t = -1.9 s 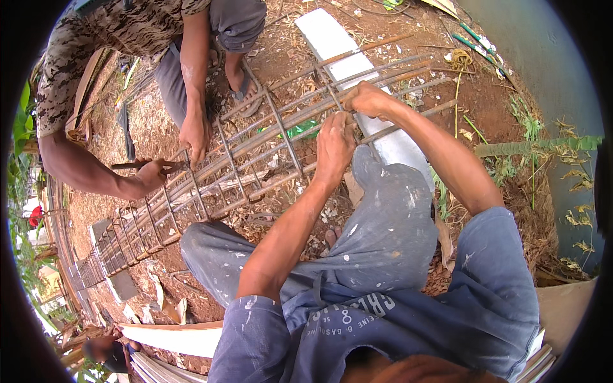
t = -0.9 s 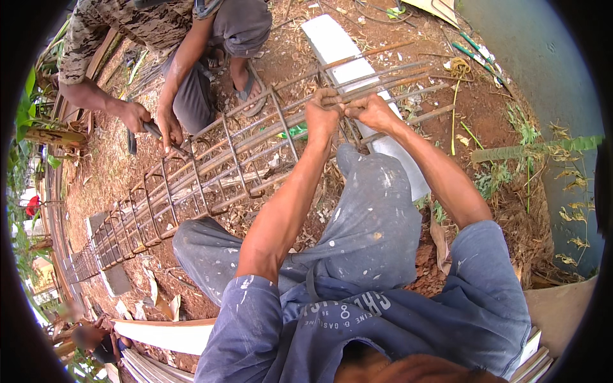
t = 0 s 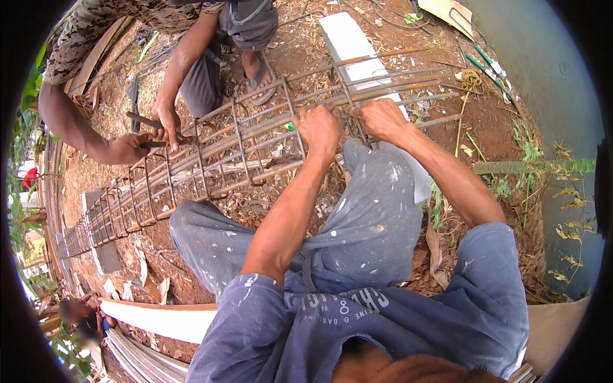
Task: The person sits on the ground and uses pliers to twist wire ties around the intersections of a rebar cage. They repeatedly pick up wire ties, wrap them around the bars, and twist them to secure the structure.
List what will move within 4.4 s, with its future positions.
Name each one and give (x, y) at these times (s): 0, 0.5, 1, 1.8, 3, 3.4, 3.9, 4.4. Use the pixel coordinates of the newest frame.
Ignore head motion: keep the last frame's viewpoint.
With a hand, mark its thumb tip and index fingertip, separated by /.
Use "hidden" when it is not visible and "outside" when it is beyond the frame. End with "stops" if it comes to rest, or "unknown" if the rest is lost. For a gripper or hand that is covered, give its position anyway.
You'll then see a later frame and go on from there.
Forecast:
steel pliers: (257, 207) (257, 207) (257, 207) (257, 207) (257, 207) (257, 207) (262, 203) (255, 223)
thin tie wire: (349, 113) (350, 116) (360, 114) (359, 112) (403, 98) (407, 115) (385, 150) (381, 143)
left hand: (335, 110)/(325, 106) (347, 139)/(341, 125) (354, 131)/(352, 128) (353, 122)/(356, 107) (365, 116)/(361, 106) (365, 112)/(363, 105) (277, 196)/(257, 214) (266, 222)/(252, 228)
right hand: (364, 119)/(364, 117) (365, 122)/(353, 113) (367, 116)/(359, 108) (364, 105)/(365, 113) (426, 93)/(435, 96) (431, 116)/(441, 105) (412, 147)/(410, 149) (394, 147)/(392, 152)

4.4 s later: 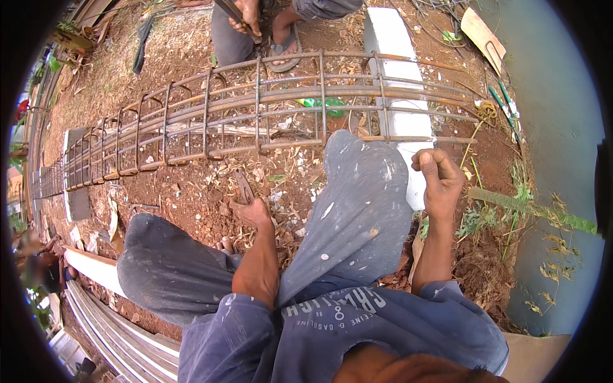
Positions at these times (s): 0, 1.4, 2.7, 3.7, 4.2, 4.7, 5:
steel pliers: (245, 191) (429, 94) (425, 107) (435, 96) (439, 124) (439, 111) (433, 105)
thin tie wire: (412, 146) (438, 107) (448, 101) (492, 111) (486, 98) (479, 84) (482, 67)
left hand: (256, 193)/(240, 196) (416, 104)/(418, 114) (443, 130)/(442, 115) (452, 104)/(445, 79) (462, 141)/(464, 111) (466, 129)/(454, 91) (454, 109)/(444, 80)
right hand: (425, 153)/(419, 156) (463, 96)/(433, 78) (451, 122)/(456, 123) (472, 87)/(468, 85) (457, 148)/(462, 156) (452, 96)/(462, 121) (448, 93)/(460, 112)

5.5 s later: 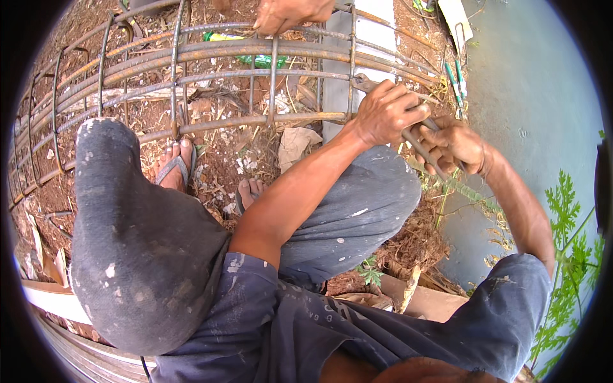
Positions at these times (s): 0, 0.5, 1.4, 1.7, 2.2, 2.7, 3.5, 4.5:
steel pliers: (402, 115) (414, 96) (410, 89) (406, 103) (415, 98) (404, 82) (422, 144) (303, 231)
thin tie wire: (469, 144) hidden hidden hidden (482, 142) hidden hidden hidden
left hand: (418, 127)/(423, 110) (415, 109)/(422, 94) (415, 100)/(426, 83) (417, 128)/(428, 103) (420, 104)/(428, 87) (419, 92)/(422, 70) (452, 177)/(478, 156) (506, 226)/(496, 218)
right hand: (423, 129)/(415, 139) (448, 133)/(449, 90) (450, 118)/(453, 85) (429, 128)/(439, 131) (433, 118)/(439, 112) (446, 84)/(444, 72) (451, 170)/(432, 185) (348, 264)/(363, 254)

